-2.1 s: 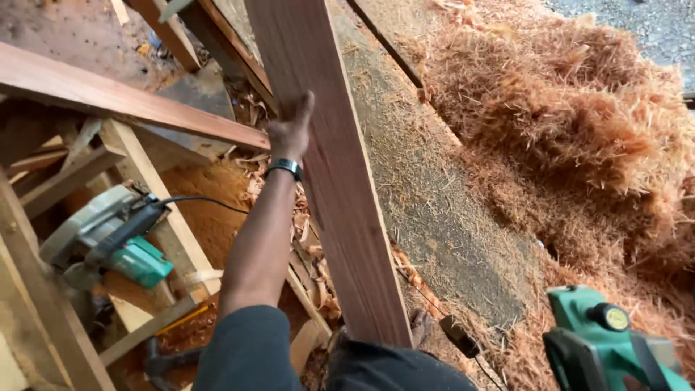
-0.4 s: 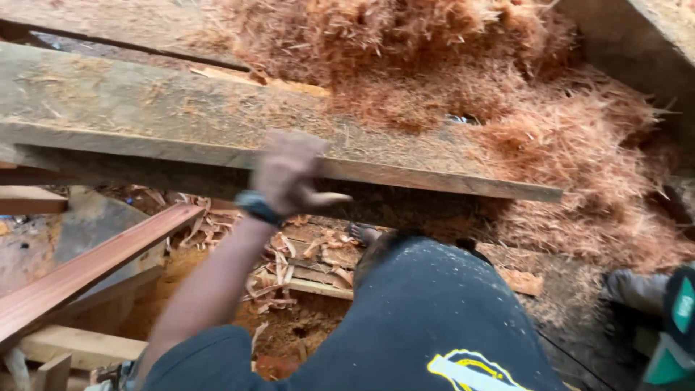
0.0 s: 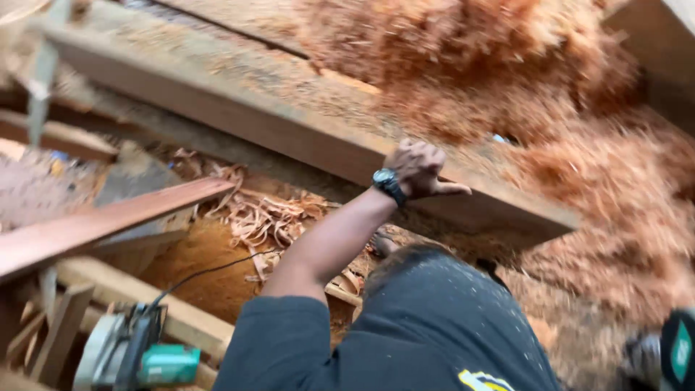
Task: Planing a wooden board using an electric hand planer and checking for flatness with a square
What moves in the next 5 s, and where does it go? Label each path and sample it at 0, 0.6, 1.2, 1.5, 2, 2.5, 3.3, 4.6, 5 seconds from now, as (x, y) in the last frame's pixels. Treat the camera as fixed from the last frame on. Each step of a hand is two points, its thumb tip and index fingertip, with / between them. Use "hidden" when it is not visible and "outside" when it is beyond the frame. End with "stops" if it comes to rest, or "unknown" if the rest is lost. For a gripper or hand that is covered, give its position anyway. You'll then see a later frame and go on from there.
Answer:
long reddish wooden board: (309, 141) (331, 189) (413, 258) stops
green electric hand planer: hidden hidden (555, 262) (531, 252) (479, 234) (468, 234) (502, 269) (527, 293) (497, 287)
left hand: (465, 193)/(433, 167) (378, 154)/(360, 142) (422, 332)/(412, 327) (427, 345)/(418, 344) (421, 351)/(415, 351) (421, 349)/(415, 349) (419, 346)/(417, 349) (442, 349)/(439, 354) (437, 355)/(435, 358)

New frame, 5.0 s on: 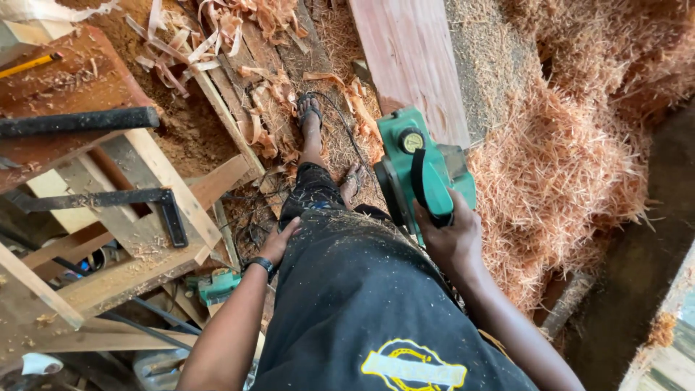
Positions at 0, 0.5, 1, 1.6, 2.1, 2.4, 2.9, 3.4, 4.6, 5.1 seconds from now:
long reddish wooden board: (410, 63) (410, 63) (410, 63) (410, 63) (410, 63) (410, 63) (410, 63) (410, 63) outside outside
green electric hand planer: (421, 179) (399, 107) (377, 6) (472, 205) (460, 163) (451, 128) outside (587, 206) (536, 214) (527, 209)
left hand: (299, 222)/(293, 227) (292, 218)/(283, 223) (282, 197)/(263, 193) (313, 186)/(299, 178) (310, 184)/(295, 179) (303, 185)/(288, 180) (318, 165)/(314, 167) (416, 141)/(411, 148) (539, 220)/(525, 166) (560, 255)/(544, 201)
right hand: (414, 206)/(432, 192) (392, 127)/(412, 130) outside (469, 223)/(482, 224) (450, 182)/(466, 177) (444, 141)/(461, 143) (491, 0)/(503, 8) (605, 219)/(601, 245) (552, 222)/(547, 234) (541, 214)/(540, 226)

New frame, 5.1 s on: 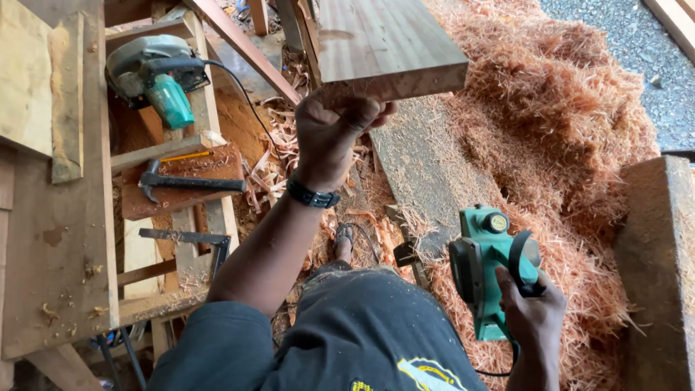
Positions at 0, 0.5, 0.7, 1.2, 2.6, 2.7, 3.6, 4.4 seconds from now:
long reddish wooden board: (382, 43) (384, 47) (391, 59) (405, 72) (389, 108) stops
green electric hand planer: (491, 269) (486, 269) (486, 268) (484, 268) (477, 285) (475, 285) (477, 284) (471, 279)
left hand: (373, 111)/(377, 109) (374, 114)/(379, 112) (381, 119)/(385, 119) (393, 127)/(399, 123) (351, 247)/(337, 250) (342, 268)/(326, 267) (331, 283)/(318, 275) (327, 282)/(314, 274)
right hand: (501, 272)/(506, 287) (495, 271)/(502, 290) (495, 273)/(503, 291) (490, 277)/(498, 288) (463, 300)/(480, 293) (462, 301)/(478, 294) (454, 295)/(471, 287) (452, 290)/(467, 282)

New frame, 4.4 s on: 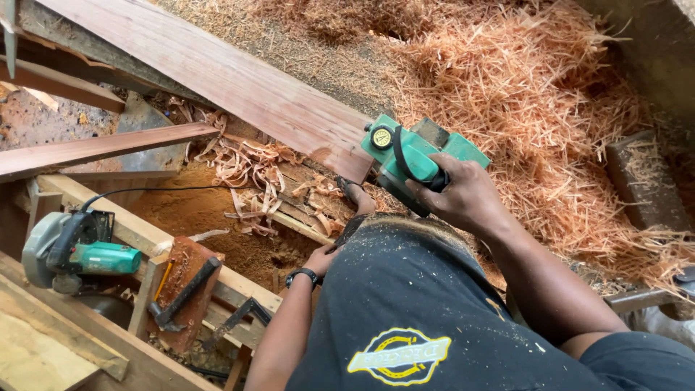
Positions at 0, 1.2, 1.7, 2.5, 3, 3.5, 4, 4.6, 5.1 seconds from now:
green electric hand planer: (418, 161) (348, 117) (242, 71) (309, 115) (308, 146) (208, 95) (321, 97) (367, 100) (371, 101)
left hand: (349, 246)/(339, 246) (340, 238)/(334, 244) (324, 239)/(323, 244) (327, 239)/(329, 242) (333, 243)/(335, 247) (326, 251)/(330, 256) (330, 244)/(338, 249) (336, 271)/(343, 268) (349, 283)/(354, 283)
right hand: (410, 188)/(420, 165) (337, 129)/(350, 113) (233, 67)/(255, 61) (308, 113)/(320, 102) (312, 153)/(325, 146) (197, 89)/(213, 87) (313, 97)/(305, 66) (358, 92)/(371, 79) (353, 93)/(344, 87)

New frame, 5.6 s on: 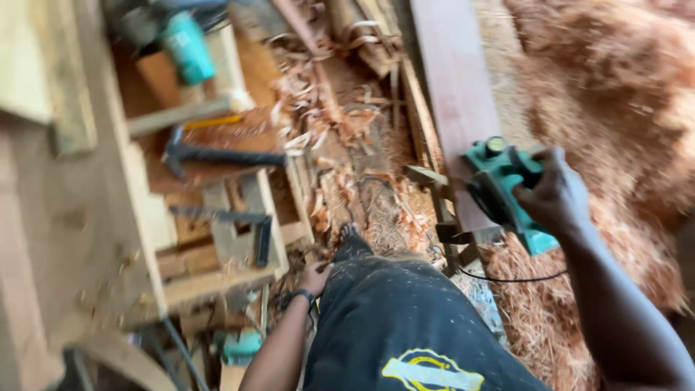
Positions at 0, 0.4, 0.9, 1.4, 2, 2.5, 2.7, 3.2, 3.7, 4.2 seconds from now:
green electric hand planer: (508, 190) (501, 190) (508, 191) (512, 198) (512, 196) (511, 197) (506, 197) (505, 193) (489, 131) (369, 139)
left hand: (335, 262)/(331, 260) (339, 239)/(334, 240) (473, 172)/(475, 159) (534, 181)/(529, 172) (524, 175)/(522, 171) (529, 175)/(523, 167) (525, 174)/(516, 167) (505, 165)/(504, 166) (496, 188)/(498, 134) (355, 170)/(345, 138)
right hand: (516, 187)/(536, 161) (512, 180)/(524, 155) (556, 136)/(552, 150) (563, 134)/(551, 154) (553, 131)/(537, 149) (552, 137)/(537, 154) (553, 136)/(541, 152) (544, 138)/(542, 154) (543, 105)/(552, 106) (399, 149)/(413, 96)

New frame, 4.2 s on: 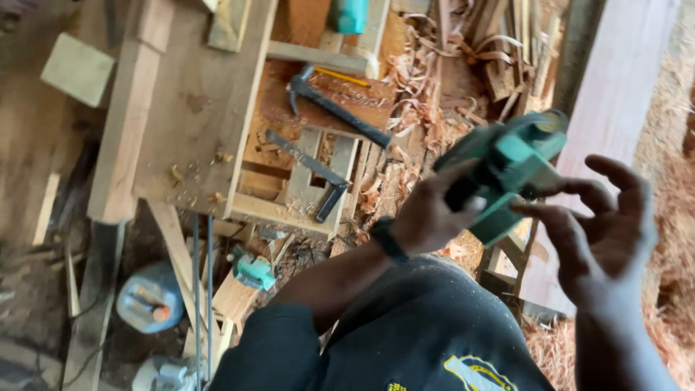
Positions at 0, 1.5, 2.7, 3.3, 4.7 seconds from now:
long reddish wooden board: (608, 114) (608, 114) (608, 114) (608, 114) outside
green electric hand planer: (502, 174) (210, 124) stops
black metal try square: (318, 171) (318, 171) (317, 162) (308, 165) outside
left hand: (480, 199)/(484, 164) (198, 131)/(189, 140) (348, 175)/(330, 167) (322, 171)/(318, 163) outside
right hand: (545, 207)/(592, 166) (508, 240)/(511, 227) (526, 287)/(514, 285) (528, 284)/(515, 278) outside

